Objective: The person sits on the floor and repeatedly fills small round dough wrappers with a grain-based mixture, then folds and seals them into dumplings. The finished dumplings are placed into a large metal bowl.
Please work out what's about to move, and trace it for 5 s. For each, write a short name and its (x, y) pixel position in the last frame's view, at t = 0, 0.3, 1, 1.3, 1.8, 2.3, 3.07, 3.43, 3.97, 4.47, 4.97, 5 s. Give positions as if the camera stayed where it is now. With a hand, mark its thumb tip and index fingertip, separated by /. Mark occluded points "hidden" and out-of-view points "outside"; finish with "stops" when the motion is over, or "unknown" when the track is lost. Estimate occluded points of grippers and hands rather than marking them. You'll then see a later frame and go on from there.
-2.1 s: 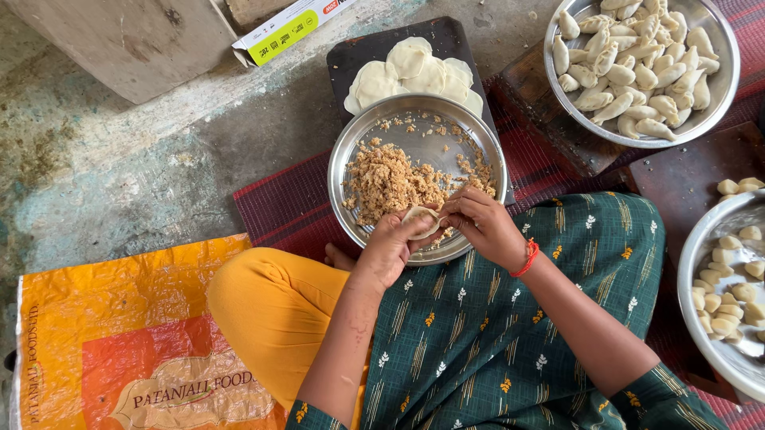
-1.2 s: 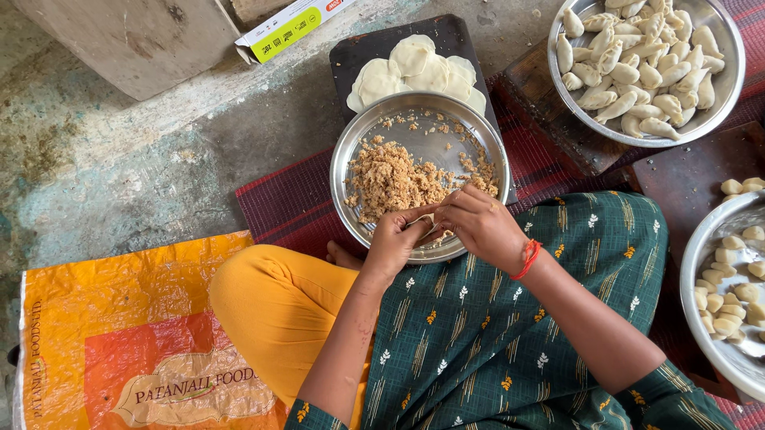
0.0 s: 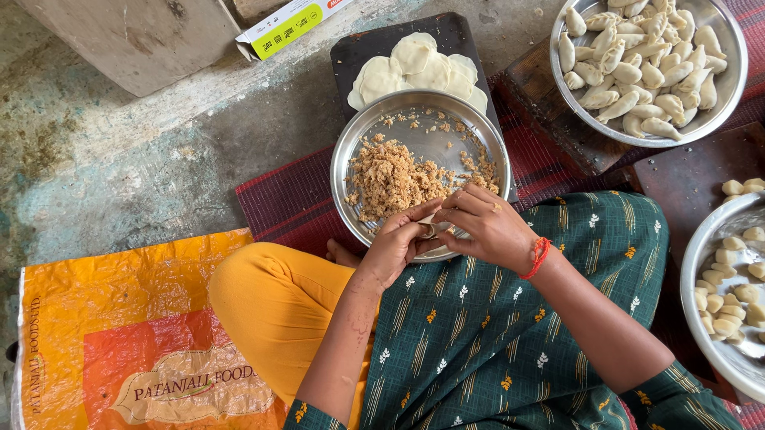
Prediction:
round steel plate of filling: (421, 176) (421, 176) (421, 176) (421, 176) (421, 176) (421, 176) (421, 176) (421, 176) (419, 174) (423, 176) (429, 194) (429, 194)
left hand: (426, 221)/(445, 202) (433, 226)/(436, 193) (420, 225)/(431, 195) (404, 203)/(431, 197) (384, 188)/(426, 198) (391, 193)/(417, 193) (301, 157)/(349, 149) (313, 163)/(328, 159) (325, 161)/(338, 158) (341, 182)/(335, 165) (351, 187)/(348, 174) (350, 187)/(347, 173)
right hand: (443, 235)/(439, 221) (443, 237)/(441, 222) (436, 234)/(434, 222) (431, 237)/(430, 224) (431, 242)/(427, 227) (425, 245)/(424, 224) (606, 49)/(611, 64) (425, 65)/(428, 66) (365, 93)/(378, 86) (389, 86)/(399, 72) (399, 87)/(413, 87) (398, 88)/(413, 88)

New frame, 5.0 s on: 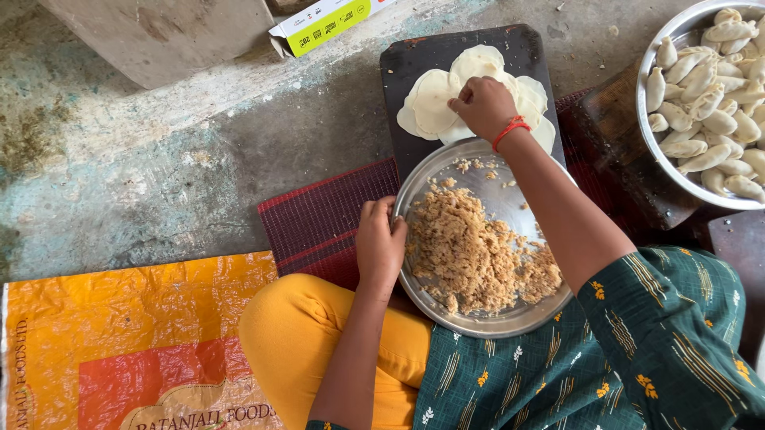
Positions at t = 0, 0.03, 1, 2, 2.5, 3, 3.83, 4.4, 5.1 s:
white dough dumpling wrapper: (438, 98) (438, 98) (441, 100) (391, 165) (429, 229) (434, 256) (461, 256) (478, 264) (483, 269)
left hand: (400, 220)/(397, 204) (399, 219)/(396, 203) (401, 220)/(395, 200) (347, 192)/(383, 190) (428, 239)/(429, 205) (433, 247)/(438, 231) (448, 246)/(454, 242) (459, 244)/(470, 244) (473, 253)/(481, 253)
right hand: (453, 105)/(468, 106) (451, 106)/(468, 107) (454, 110)/(464, 110) (409, 189)/(395, 169) (472, 226)/(450, 213) (511, 258)/(493, 230) (505, 244)/(487, 232) (509, 281)/(493, 264) (514, 282)/(505, 271)

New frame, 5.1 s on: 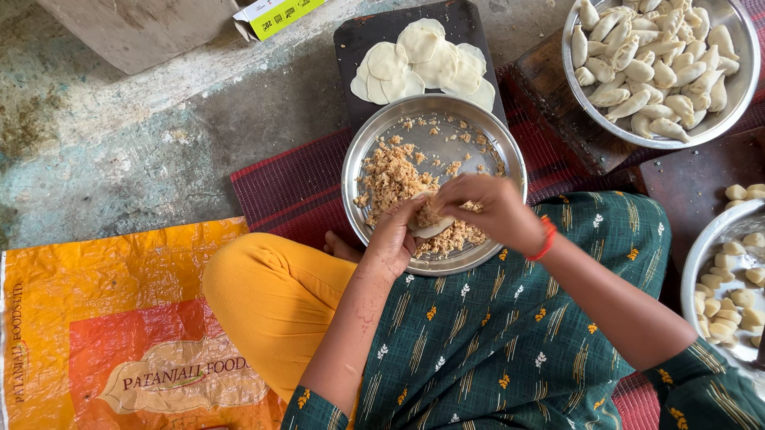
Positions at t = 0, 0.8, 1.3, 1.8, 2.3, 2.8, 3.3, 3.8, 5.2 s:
left hand: (417, 198)/(427, 201) (425, 207)/(428, 204) (434, 212)/(439, 198) (438, 219)/(442, 211) (431, 216)/(439, 209) (434, 213)/(442, 206) (437, 219)/(444, 207) (428, 212)/(446, 206) (426, 219)/(429, 189)
right hand: (445, 213)/(437, 204) (445, 216)/(441, 207) (455, 212)/(452, 205) (449, 214)/(450, 202) (453, 219)/(449, 209) (448, 219)/(442, 205) (446, 221)/(444, 209) (446, 230)/(445, 215) (440, 235)/(437, 219)

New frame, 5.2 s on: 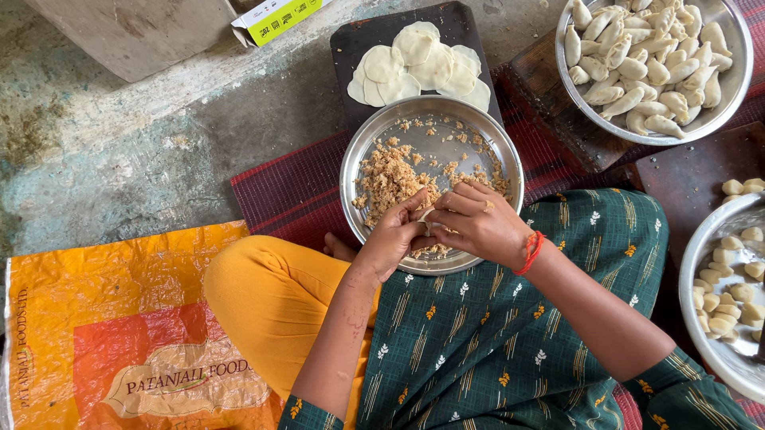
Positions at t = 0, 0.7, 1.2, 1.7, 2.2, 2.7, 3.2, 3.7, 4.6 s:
white dough dumpling wrapper: (423, 221) (422, 227) (424, 227) (481, 175) hidden hidden hidden hidden hidden
white dough dumpling wrapper: hidden hidden hidden hidden hidden (371, 60) (375, 57) (396, 27) (345, 185)
left hand: (424, 219)/(427, 189) (394, 188)/(422, 191) (398, 189)/(430, 192) (355, 165)/(396, 163) (289, 146)/(317, 137) (355, 110)/(346, 95) (352, 109)/(347, 97) (346, 104)/(348, 96) (345, 191)/(340, 169)
right hand: (437, 235)/(434, 219) (435, 237)/(421, 220) (428, 242)/(425, 224) (489, 190)/(482, 164) (562, 58)/(564, 53) (365, 73)/(377, 63) (368, 71)/(379, 60) (402, 10)/(405, 12) (406, 178)/(404, 174)

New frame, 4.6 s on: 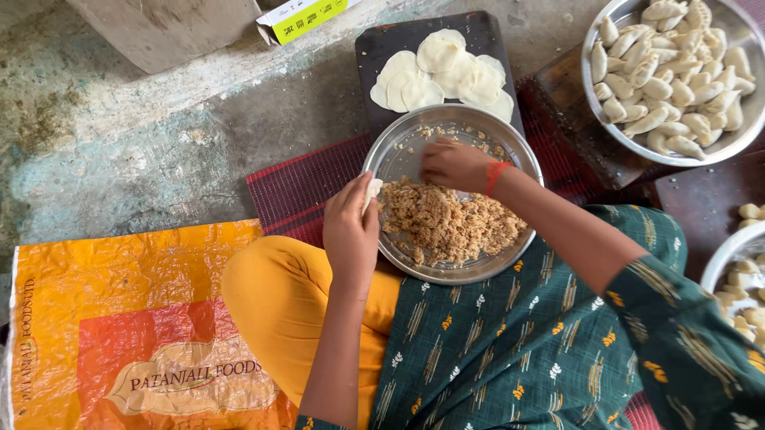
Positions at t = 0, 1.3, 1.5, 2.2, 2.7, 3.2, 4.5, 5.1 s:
white dough dumpling wrapper: (372, 192) (428, 200) (434, 210) (448, 213) (453, 212) (451, 205) (457, 212) (456, 223)
left hand: (372, 199)/(368, 177) (413, 191)/(423, 184) (415, 193)/(427, 192) (444, 200)/(453, 203) (440, 201)/(453, 196) (451, 199)/(453, 193) (458, 209)/(463, 194) (461, 225)/(462, 210)
right hand: (426, 186)/(424, 181) (475, 187)/(463, 170) (480, 190)/(469, 172) (465, 228)/(455, 213) (487, 206)/(481, 195) (472, 204)/(469, 193) (480, 217)/(479, 205) (473, 218)/(473, 210)

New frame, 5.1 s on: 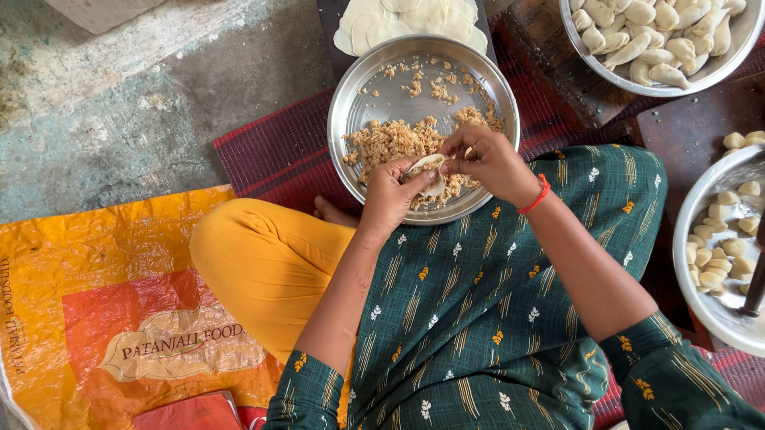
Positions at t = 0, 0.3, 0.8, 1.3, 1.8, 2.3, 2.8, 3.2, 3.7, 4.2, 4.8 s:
white dough dumpling wrapper: (428, 173) (418, 176) (432, 182) (428, 180) (430, 179) (432, 187) (428, 181) (428, 183) (428, 189) (423, 191) (429, 172)
left hand: (433, 174)/(434, 160) (419, 165)/(428, 161) (438, 182)/(445, 167) (431, 172)/(442, 164) (426, 172)/(444, 159) (438, 184)/(449, 175) (431, 182)/(431, 145) (425, 175)/(436, 152) (415, 156)/(418, 153) (397, 149)/(409, 151) (360, 141)/(414, 146)
right hand: (445, 167)/(445, 158) (449, 181)/(439, 165) (450, 179)/(450, 165) (447, 184)/(441, 169) (450, 185)/(443, 168) (445, 191)/(439, 175) (442, 193)/(440, 180) (440, 192)/(436, 176) (436, 194)/(432, 177) (435, 204)/(429, 183) (465, 159)/(458, 143)

